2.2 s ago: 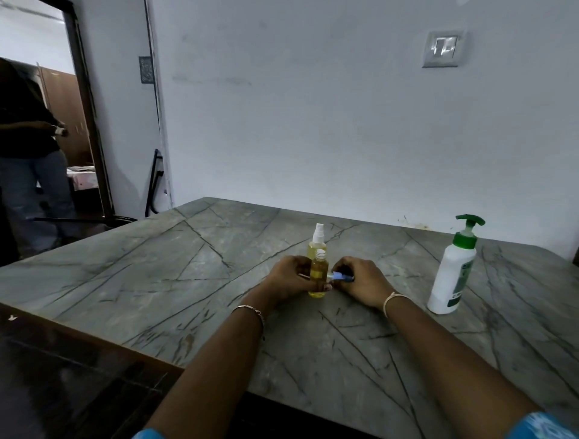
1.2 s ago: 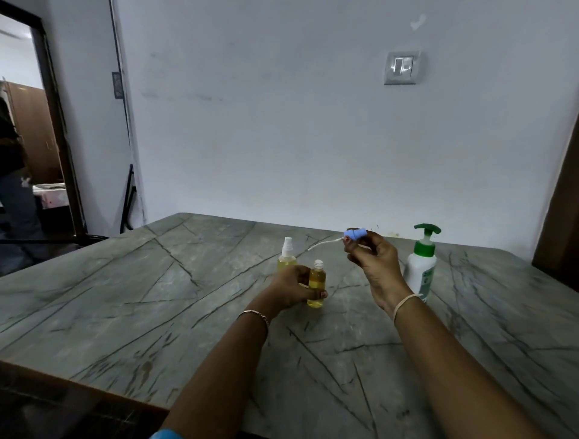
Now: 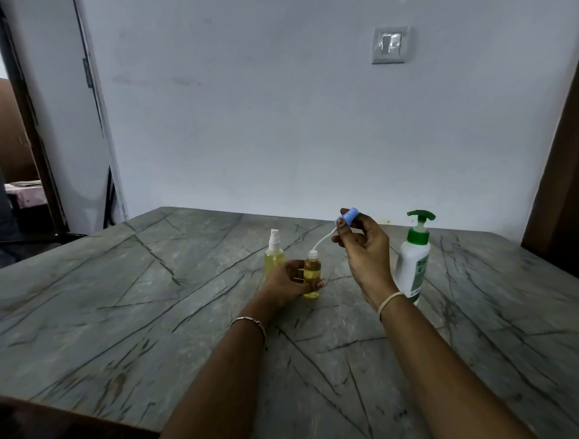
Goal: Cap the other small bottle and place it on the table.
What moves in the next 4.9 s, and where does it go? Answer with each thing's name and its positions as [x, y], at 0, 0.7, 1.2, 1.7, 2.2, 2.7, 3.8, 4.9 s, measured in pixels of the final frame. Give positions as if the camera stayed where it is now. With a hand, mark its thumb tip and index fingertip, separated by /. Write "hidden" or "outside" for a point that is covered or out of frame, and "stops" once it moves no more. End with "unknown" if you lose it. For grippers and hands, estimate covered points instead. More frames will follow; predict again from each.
blue spray cap with dip tube: [349, 216] [337, 226] [317, 246] stops
right hand: [340, 220]/[343, 209] [328, 231]/[331, 220] [316, 250]/[315, 225] [313, 254]/[311, 235] [313, 254]/[308, 244] [308, 255]/[323, 250] [324, 260]/[318, 243] [312, 256]/[317, 245]

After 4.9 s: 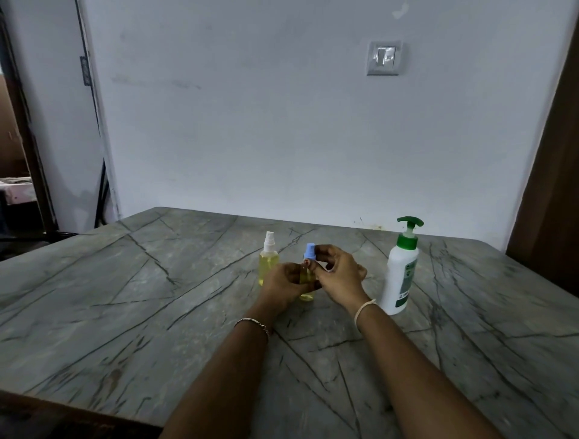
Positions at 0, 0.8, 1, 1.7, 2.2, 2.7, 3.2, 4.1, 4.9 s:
left hand: [318, 284]/[311, 274] [318, 283]/[312, 268] [319, 280]/[310, 266] [297, 259]/[291, 249] [288, 262]/[259, 244] [280, 270]/[269, 257] [284, 270]/[272, 260] [288, 268]/[263, 251] [284, 274]/[263, 252]
right hand: [305, 258]/[310, 247] [308, 250]/[313, 245] [306, 253]/[311, 245] [303, 272]/[315, 247] [302, 269]/[322, 241] [267, 243]/[274, 220] [268, 241]/[269, 234] [306, 240]/[316, 225] [298, 278]/[312, 265]

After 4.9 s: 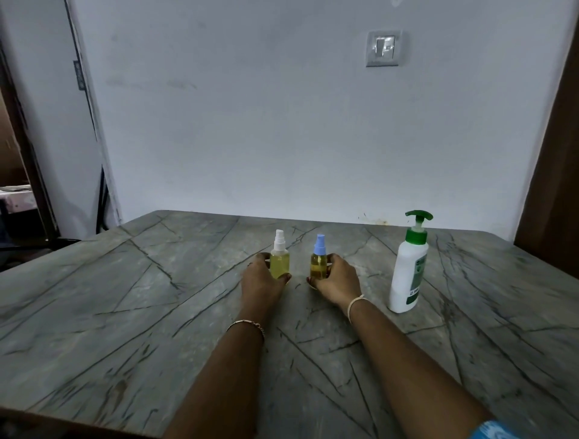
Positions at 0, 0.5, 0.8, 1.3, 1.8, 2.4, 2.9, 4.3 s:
white soap bottle with green pump: [408, 270] [408, 270] [408, 270] [408, 270] [410, 268] [394, 260] [391, 256] [388, 255]
left hand: [291, 275]/[269, 253] [293, 263]/[253, 236] [303, 256]/[277, 231] [379, 301]/[367, 297] [373, 301]/[370, 294] [346, 277]/[342, 280] [328, 277]/[307, 260] [335, 277]/[313, 266]
right hand: [306, 278]/[319, 264] [309, 262]/[333, 248] [357, 255]/[374, 242] [396, 285]/[445, 247] [394, 284]/[422, 256] [365, 272]/[405, 260] [362, 270]/[399, 258] [360, 274]/[398, 259]

